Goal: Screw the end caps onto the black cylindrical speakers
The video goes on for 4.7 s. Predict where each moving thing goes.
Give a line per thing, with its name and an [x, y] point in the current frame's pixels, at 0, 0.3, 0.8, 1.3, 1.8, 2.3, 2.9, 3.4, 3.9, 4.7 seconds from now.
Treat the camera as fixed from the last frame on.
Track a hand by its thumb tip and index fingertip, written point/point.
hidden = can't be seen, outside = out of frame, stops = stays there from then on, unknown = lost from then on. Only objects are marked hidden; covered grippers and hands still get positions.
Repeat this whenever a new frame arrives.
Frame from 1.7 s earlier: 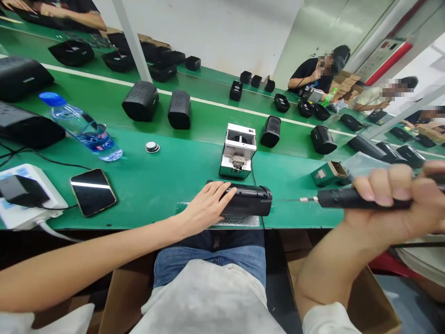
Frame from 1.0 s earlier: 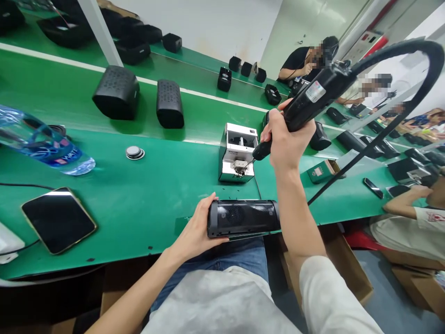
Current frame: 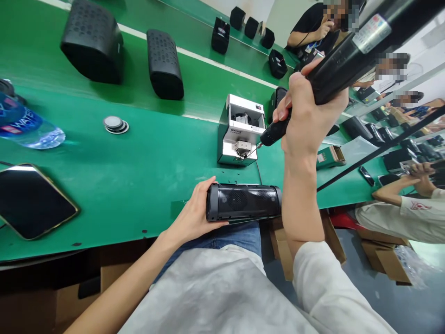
black electric screwdriver: [341, 70] [338, 119] [292, 100] [312, 114] [273, 61] [263, 129] [403, 98] [344, 69] [362, 100] [331, 148]
right hand: [300, 54]/[306, 74] [321, 77]/[336, 84] [219, 113]/[245, 112] [285, 77]/[332, 62] [195, 104]/[221, 98] [200, 147]/[221, 142] [359, 52]/[392, 68] [324, 47]/[309, 74] [313, 80]/[329, 89] [267, 150]/[286, 150]

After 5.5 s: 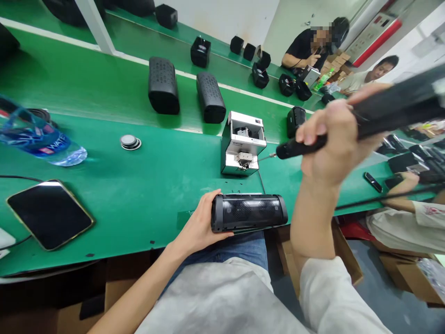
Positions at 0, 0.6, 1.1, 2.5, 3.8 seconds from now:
black electric screwdriver: [365, 119] [345, 108] [382, 143] [339, 96] [400, 153]
right hand: [327, 95]/[351, 106] [305, 98]/[314, 108] [335, 132]/[357, 131] [308, 74]/[306, 94] [346, 143]/[365, 144]

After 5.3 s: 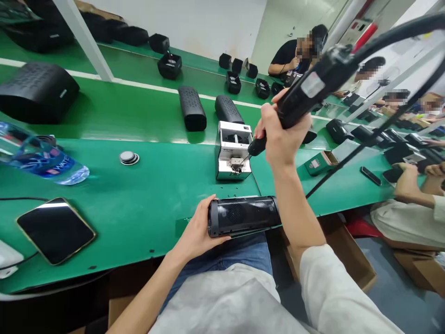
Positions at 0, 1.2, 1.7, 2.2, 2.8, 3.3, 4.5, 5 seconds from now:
black electric screwdriver: [299, 102] [232, 289] [226, 266] [293, 198] [285, 103] [293, 105] hidden [265, 243]
black cylindrical speaker: [244, 216] [240, 219] [233, 219] [243, 215] stops
right hand: [260, 97]/[272, 105] [198, 253]/[217, 245] [192, 259]/[209, 250] [244, 195]/[265, 166] [253, 93]/[267, 104] [263, 100]/[273, 108] unknown

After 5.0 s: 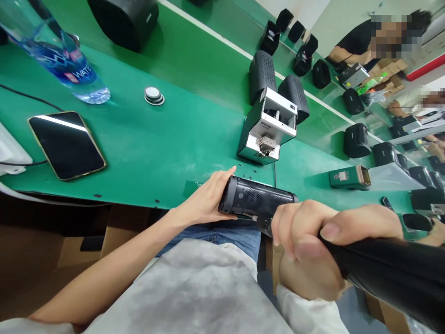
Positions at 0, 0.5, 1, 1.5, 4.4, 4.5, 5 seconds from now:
black electric screwdriver: [362, 262] hidden [434, 67] outside outside outside [416, 67]
right hand: [294, 249]/[343, 250] [416, 222]/outside [405, 38]/[386, 68] [416, 41]/[390, 73] unknown

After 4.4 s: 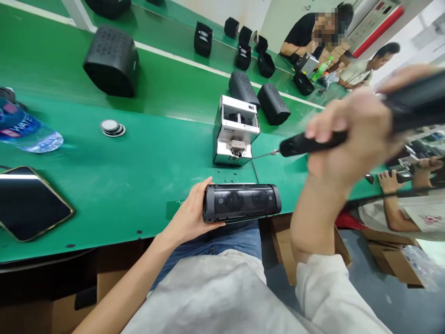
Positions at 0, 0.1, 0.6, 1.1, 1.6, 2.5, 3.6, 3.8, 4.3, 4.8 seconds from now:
black electric screwdriver: [369, 121] [354, 83] [314, 64] [426, 169] [403, 189] [376, 212] [297, 198] [282, 192] [284, 195] [292, 195]
black cylindrical speaker: [242, 202] [242, 202] [242, 201] [236, 200] [230, 200] [227, 211] [159, 74] [174, 76] [203, 81] [223, 84]
left hand: [223, 220]/[213, 177] [223, 220]/[213, 177] [223, 220]/[214, 177] [224, 218]/[213, 176] [225, 221]/[213, 176] [217, 218]/[209, 179] [170, 75]/[168, 87] unknown
right hand: [401, 71]/[382, 106] [324, 29]/[326, 66] [278, 28]/[286, 65] [426, 117]/outside unknown

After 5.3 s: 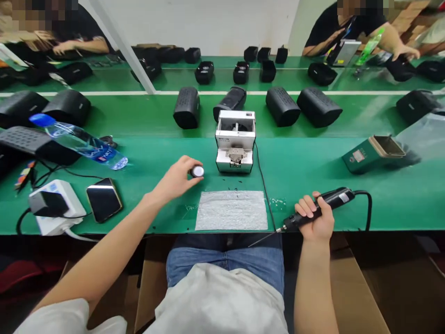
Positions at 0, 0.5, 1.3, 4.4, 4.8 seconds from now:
black electric screwdriver: [316, 210] [321, 212] [321, 212] [310, 212] [373, 239]
black cylindrical speaker: [282, 106] [282, 106] [282, 106] hidden [264, 182]
small round silver magnet: [197, 172] [226, 185] [235, 177] hidden [189, 164]
left hand: [199, 176]/[199, 168] [227, 193]/[232, 183] [234, 183]/[236, 172] unknown
right hand: [317, 199]/[316, 198] [319, 202]/[317, 201] [318, 201]/[314, 200] [318, 195]/[306, 195] [354, 228]/[351, 208]

